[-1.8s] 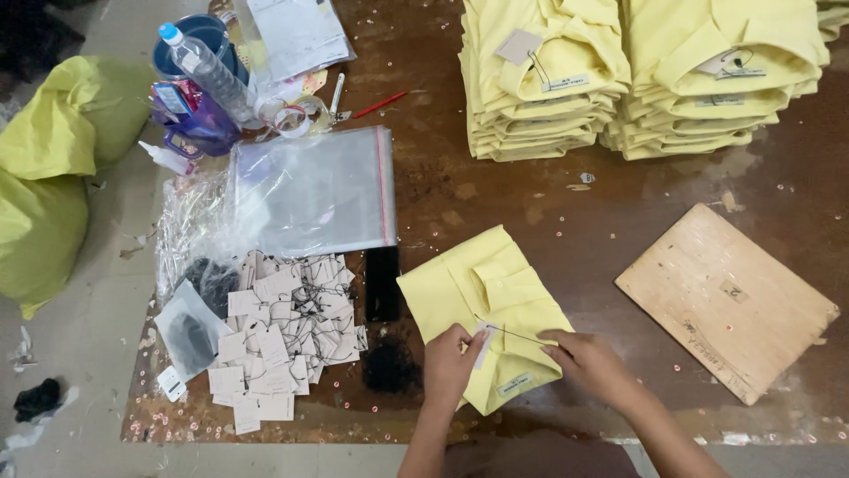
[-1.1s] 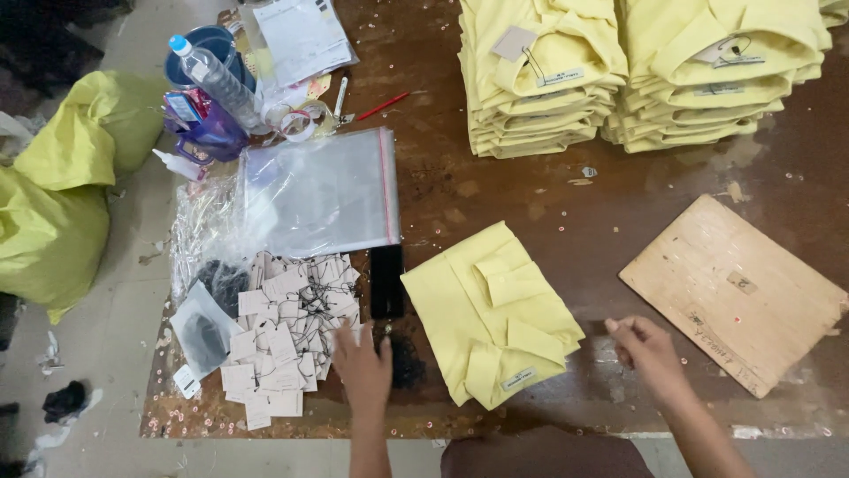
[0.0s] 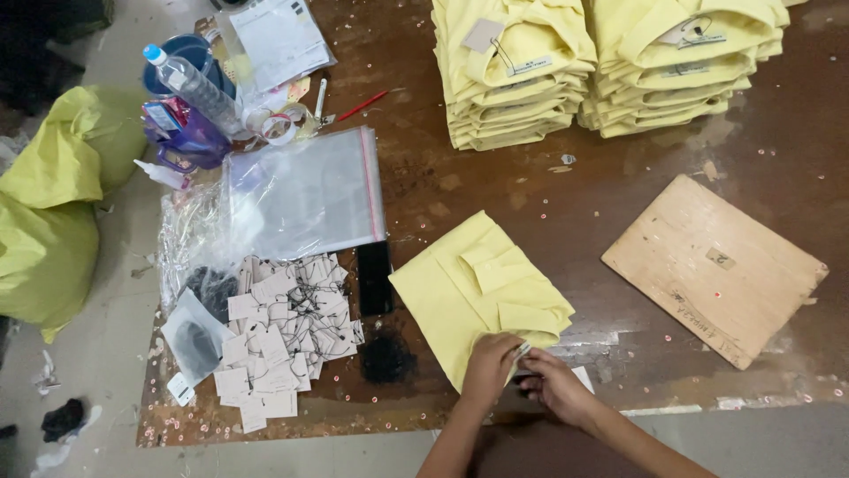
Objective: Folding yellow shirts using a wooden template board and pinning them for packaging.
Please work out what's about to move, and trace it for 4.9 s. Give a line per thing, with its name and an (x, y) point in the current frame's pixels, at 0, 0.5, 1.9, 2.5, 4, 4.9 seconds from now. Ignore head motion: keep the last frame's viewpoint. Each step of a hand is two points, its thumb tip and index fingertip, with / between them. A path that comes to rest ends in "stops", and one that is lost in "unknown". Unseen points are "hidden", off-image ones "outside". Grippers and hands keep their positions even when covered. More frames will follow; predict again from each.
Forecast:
pale pink hang tag with black string: (581, 380) hidden (544, 394) (532, 387) (526, 387) hidden
left hand: (516, 352)/(524, 343) (493, 332)/(499, 337) (523, 369)/(530, 344) (522, 364)/(526, 338) (500, 360)/(495, 344) (500, 364)/(502, 345)
right hand: (524, 364)/(520, 356) (534, 390)/(534, 385) (532, 366)/(531, 366) (532, 360)/(532, 358) (526, 390)/(527, 379) (513, 360)/(501, 341)

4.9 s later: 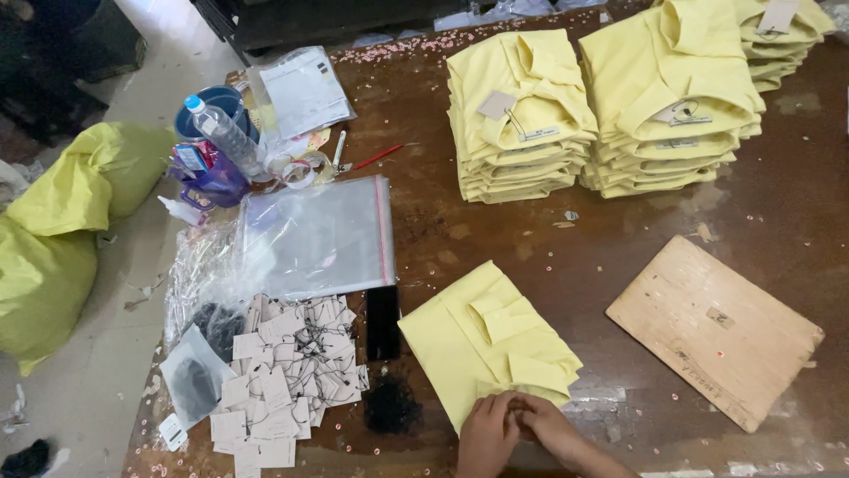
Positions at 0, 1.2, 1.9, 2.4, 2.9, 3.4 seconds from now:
folded yellow shirt: (488, 345) (645, 302) (693, 59) (701, 55) stops
left hand: (510, 417)/(512, 397) (620, 343)/(588, 321) (667, 97)/(630, 85) unknown
right hand: (522, 413)/(510, 392) (694, 314)/(684, 301) (798, 77)/(783, 74) unknown

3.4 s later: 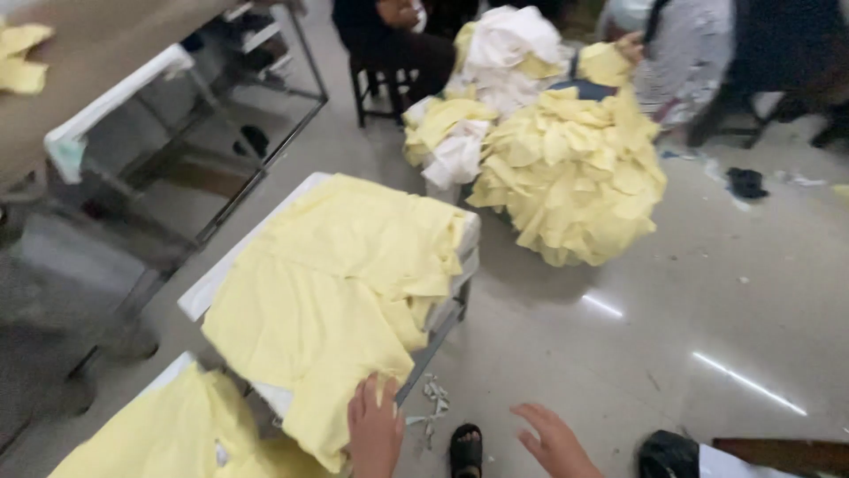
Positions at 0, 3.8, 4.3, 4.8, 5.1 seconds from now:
yellow long-sleeved shirt: (332, 295) outside outside outside outside
right hand: (518, 433)/(511, 412) outside outside unknown

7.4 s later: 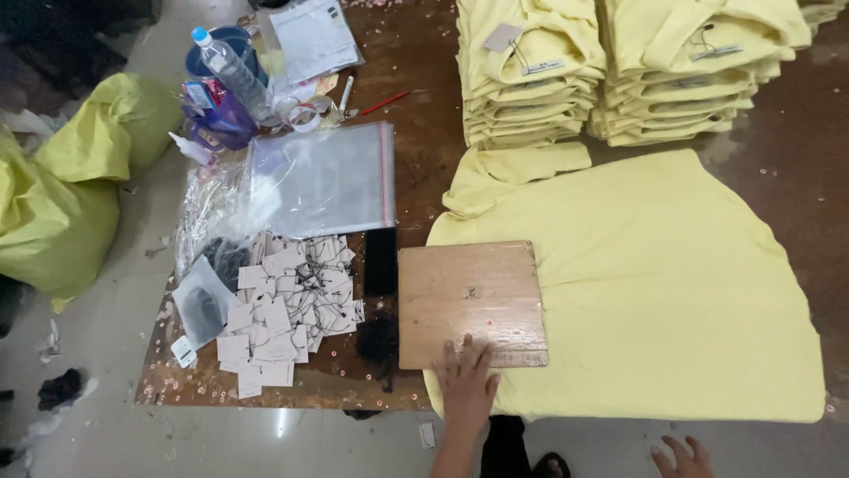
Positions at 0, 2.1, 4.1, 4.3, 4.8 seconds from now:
yellow long-sleeved shirt: (624, 292) (631, 301) (615, 273) (630, 261) (633, 258)
wooden template board: (472, 304) (456, 284) stops
left hand: (498, 373)/(488, 345) (449, 391)/(434, 373) (471, 358)/(458, 348) (518, 335)/(506, 323) (513, 349)/(510, 329)
right hand: (655, 462)/(659, 445) (717, 429)/(737, 408) (763, 327)/(779, 319) (615, 371)/(596, 313) (676, 254)/(644, 236)

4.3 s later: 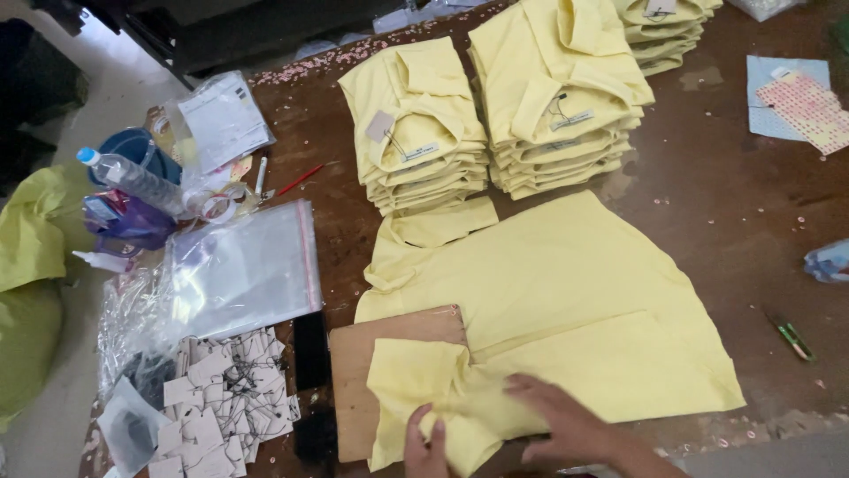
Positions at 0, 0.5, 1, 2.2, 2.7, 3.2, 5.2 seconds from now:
yellow long-sleeved shirt: (537, 325) (542, 319) (543, 313) (544, 353) (544, 356) (542, 356) (528, 367)
left hand: (439, 422)/(430, 406) (449, 423)/(444, 402) (378, 346)/(368, 331) (386, 372)/(385, 365) (392, 386)/(397, 379) (396, 394)/(387, 384) (457, 413)/(463, 388)
right hand: (524, 460)/(507, 390) (564, 328)/(527, 319) (609, 280)/(597, 262) (668, 347)/(666, 336) (630, 354)/(631, 329) (658, 277)/(674, 260) unknown

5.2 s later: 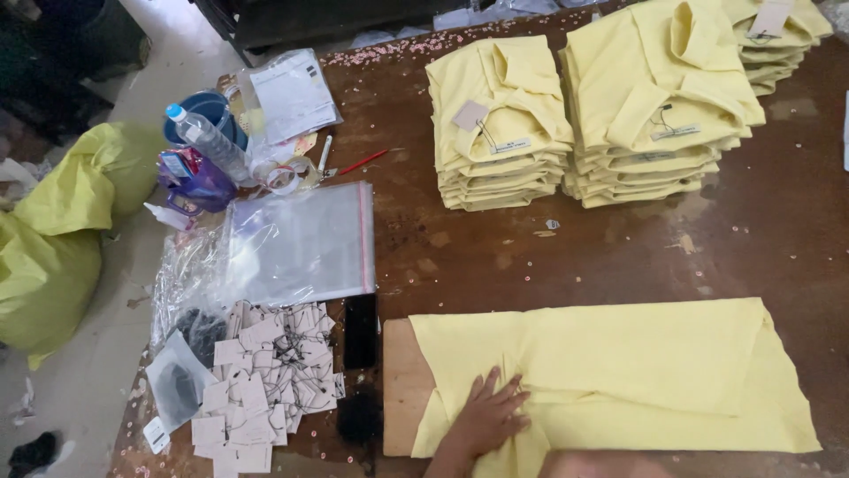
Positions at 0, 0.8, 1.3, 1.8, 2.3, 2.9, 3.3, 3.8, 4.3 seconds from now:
yellow long-sleeved shirt: (597, 378) (593, 374) (601, 371) (601, 371) (595, 378) (563, 378) (557, 372) (501, 384) (466, 377)
left hand: (524, 415)/(527, 390) (455, 402)/(444, 383) (462, 329)/(442, 310) (661, 374)/(634, 336) (783, 441)/(769, 398) (673, 455)/(671, 447) (748, 448)/(669, 399) (504, 443)/(507, 432) (415, 447)/(415, 459)

